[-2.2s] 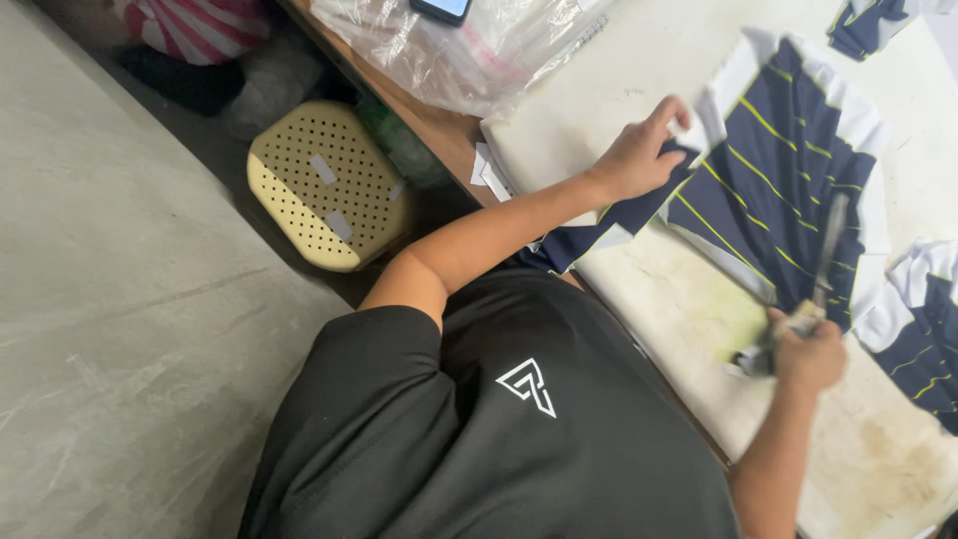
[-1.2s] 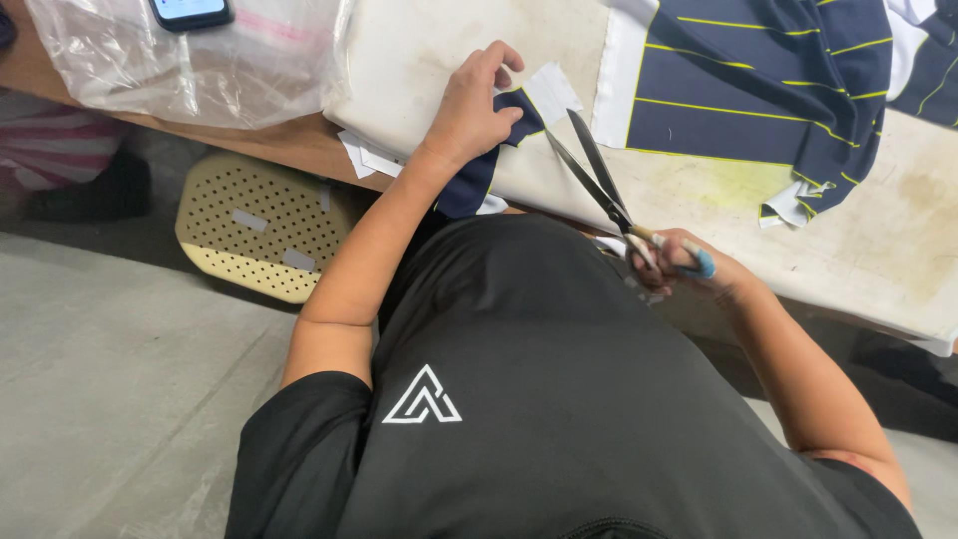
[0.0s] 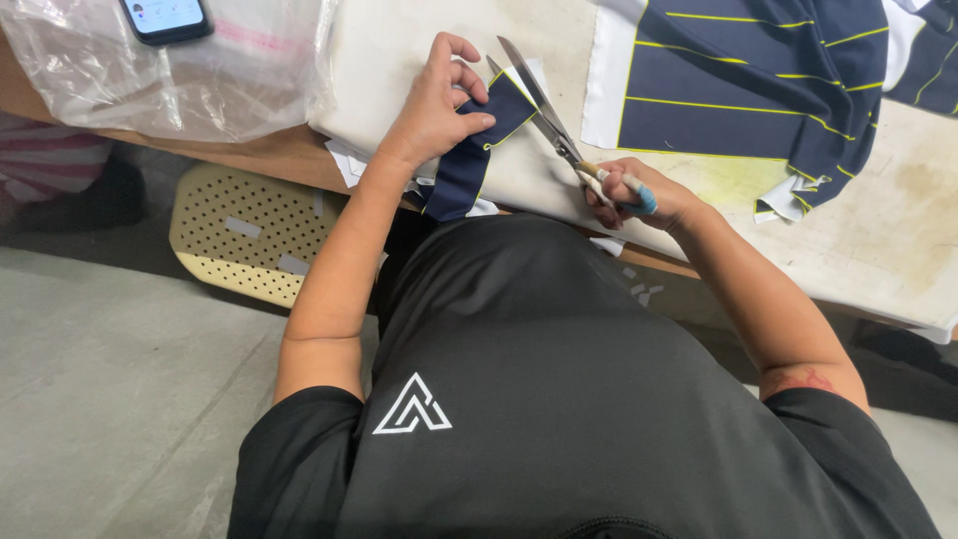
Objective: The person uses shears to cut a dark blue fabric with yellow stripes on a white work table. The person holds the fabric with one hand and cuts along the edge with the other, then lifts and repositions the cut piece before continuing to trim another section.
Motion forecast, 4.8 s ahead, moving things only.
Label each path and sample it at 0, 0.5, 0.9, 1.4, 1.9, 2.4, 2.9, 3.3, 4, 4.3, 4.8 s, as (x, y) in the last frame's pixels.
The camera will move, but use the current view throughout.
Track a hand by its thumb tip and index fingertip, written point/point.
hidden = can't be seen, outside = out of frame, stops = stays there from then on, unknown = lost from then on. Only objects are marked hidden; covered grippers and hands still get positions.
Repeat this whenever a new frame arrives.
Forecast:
large metal shears: (566, 148) (562, 153) (551, 161) (550, 158) (574, 178) (583, 204) (587, 190) (585, 189) (594, 205) (592, 200) (591, 197)
narrow navy fabric strip: (465, 165) (462, 164) (463, 159) (474, 152) (462, 164) (469, 176) (475, 181) (473, 183) stops
left hand: (491, 120)/(472, 61) (486, 124)/(471, 64) (483, 128)/(478, 91) (504, 107)/(481, 46) (510, 139)/(509, 48) (522, 160)/(545, 127) (532, 154)/(552, 108) (527, 155)/(552, 105) (531, 167)/(560, 113) (530, 161)/(559, 105) (531, 158)/(550, 108)
right hand: (599, 182)/(596, 201) (591, 195)/(596, 202) (577, 211)/(579, 212) (550, 208)/(563, 215) (589, 242)/(591, 232) (615, 264)/(593, 250) (616, 250)/(597, 237) (612, 244)/(600, 239) (659, 268)/(604, 250) (621, 265)/(604, 246) (614, 263)/(608, 248)

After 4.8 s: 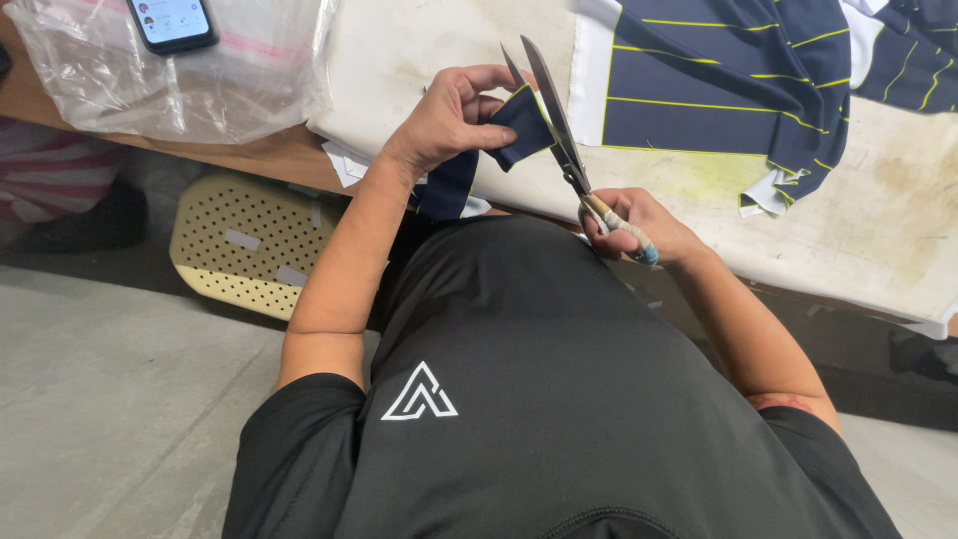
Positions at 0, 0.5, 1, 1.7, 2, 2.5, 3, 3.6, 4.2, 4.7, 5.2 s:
large metal shears: (575, 178) (579, 187) (571, 178) (572, 181) (568, 181) (571, 175) (568, 171) (577, 138) (636, 138) (647, 132) (675, 116)
narrow navy fabric strip: (455, 172) (457, 177) (461, 181) (512, 141) (516, 140) (525, 152) (527, 152) (522, 153) (488, 108) (488, 108) (481, 123)
left hand: (511, 138)/(529, 88) (530, 134)/(535, 100) (532, 120)/(520, 104) (537, 122)/(527, 105) (536, 121)/(530, 104) (543, 141)/(536, 126) (540, 140)/(537, 123) (547, 148)/(546, 122) outside outside (511, 115)/(504, 87)
right hand: (601, 241)/(595, 233) (629, 254)/(581, 235) (612, 247)/(589, 230) (615, 259)/(586, 234) (599, 257)/(586, 238) (618, 249)/(584, 232) (616, 244)/(583, 231) (605, 206)/(592, 195) (656, 199)/(674, 179) (662, 186)/(682, 170) (689, 170)/(708, 136)

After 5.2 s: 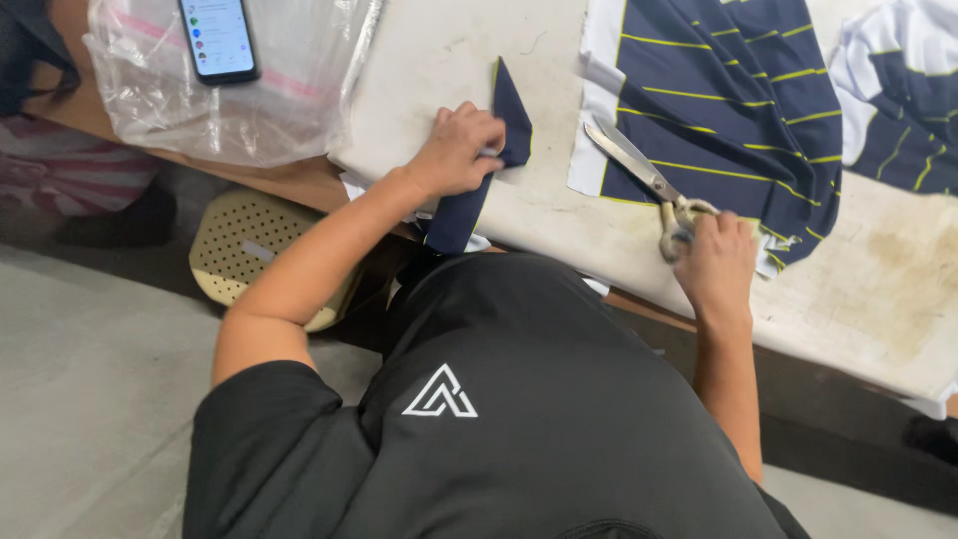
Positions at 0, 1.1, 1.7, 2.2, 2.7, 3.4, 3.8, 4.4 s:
large metal shears: (662, 187) (662, 197) (653, 198) (662, 201) (594, 223) (560, 159) (558, 163) (552, 150)
narrow navy fabric strip: (479, 177) (585, 84) (587, 75) (563, 88) (580, 74) (595, 57) (603, 53) (619, 38)
left hand: (507, 172)/(503, 147) (516, 107)/(531, 70) (533, 131)/(518, 100) (513, 130)/(489, 94) (512, 125)/(476, 85) (518, 121)/(481, 78) stops
right hand: (672, 238)/(690, 209) (732, 152)/(752, 143) (671, 252)/(684, 227) (654, 260)/(663, 246) (640, 258)/(619, 281) (588, 199)/(589, 216) (588, 206)/(590, 219) (576, 178)/(583, 205)

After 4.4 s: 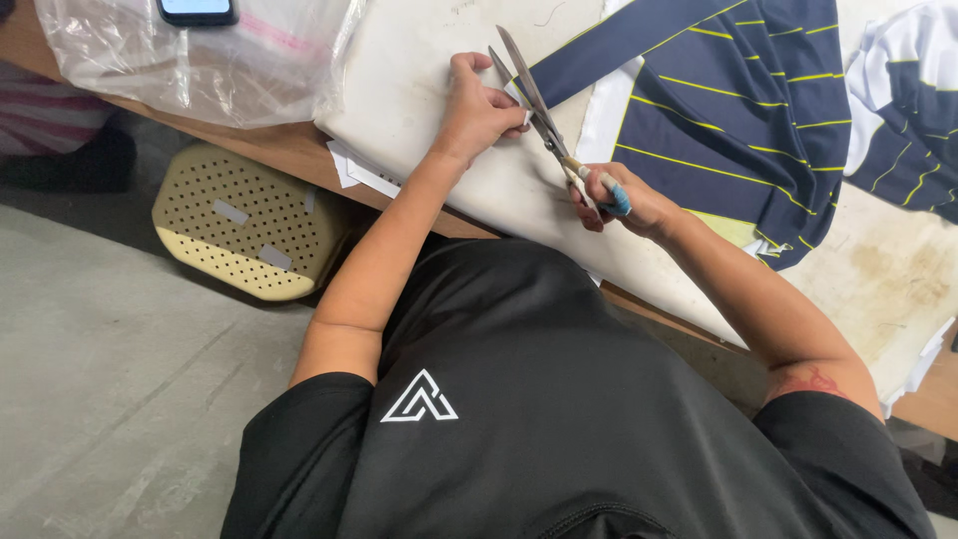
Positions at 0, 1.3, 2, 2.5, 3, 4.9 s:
large metal shears: (555, 144) (545, 142) (540, 136) (535, 130) (529, 137) (643, 223)
narrow navy fabric strip: (636, 27) (660, 9) (668, 9) (668, 6) (665, 8) outside
left hand: (524, 112)/(489, 61) (513, 91)/(508, 94) (512, 102)/(515, 106) (512, 97)/(514, 105) (510, 122)/(508, 125) outside
right hand: (578, 176)/(581, 202) (573, 199)/(581, 199) (569, 175)/(577, 193) (564, 175)/(573, 188) (555, 194)/(562, 191) (647, 259)/(660, 234)

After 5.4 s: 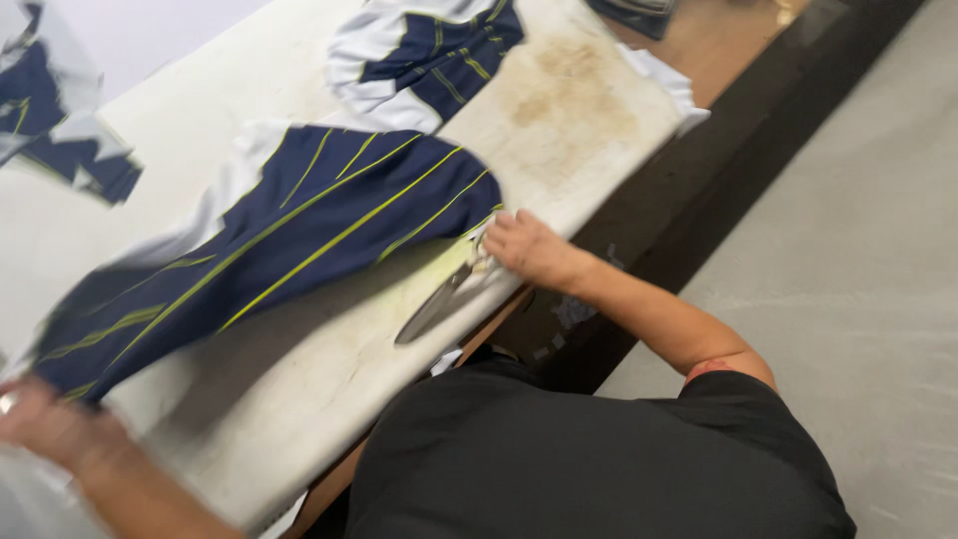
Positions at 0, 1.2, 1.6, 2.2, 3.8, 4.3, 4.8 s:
large metal shears: (461, 274) (537, 141) (537, 141) (537, 141) (537, 141) (537, 141) (527, 150)
large navy fabric panel with yellow stripes: (277, 240) (247, 431) (282, 272) (281, 247) (259, 263) (259, 263) (260, 219)
left hand: (46, 345)/(8, 351) (311, 120)/(271, 92) (227, 238)/(138, 234) (358, 316)/(366, 304) unknown

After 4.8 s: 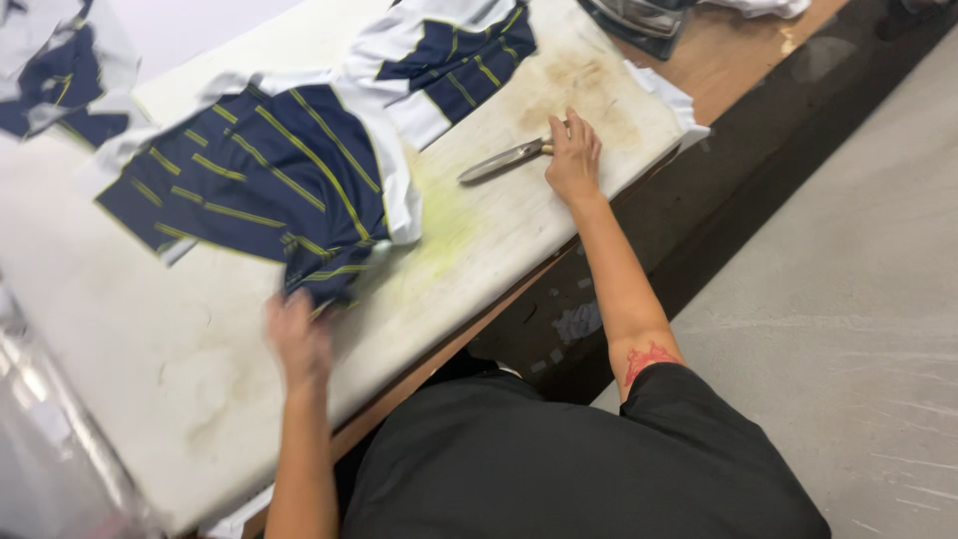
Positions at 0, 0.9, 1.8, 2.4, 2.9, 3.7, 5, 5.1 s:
large metal shears: (528, 150) (543, 143) (548, 152) (465, 360) (371, 351) (371, 342) (352, 334) (348, 332)
large navy fabric panel with yellow stripes: (262, 183) (214, 173) (297, 221) (296, 271) (289, 277) (288, 278) (270, 277) (269, 278)
left hand: (297, 296)/(290, 286) (171, 316)/(105, 250) (347, 311)/(308, 278) (335, 347)/(333, 344) (331, 349)/(334, 342) (327, 350)/(335, 342) (321, 352)/(327, 344) (321, 352)/(327, 345)
right hand: (547, 137)/(542, 102) (343, 38)/(250, 8) (577, 178)/(574, 158) (508, 392)/(504, 385) (414, 361)/(432, 368) (409, 359)/(428, 365) (388, 340)/(415, 357) (388, 343)/(412, 354)

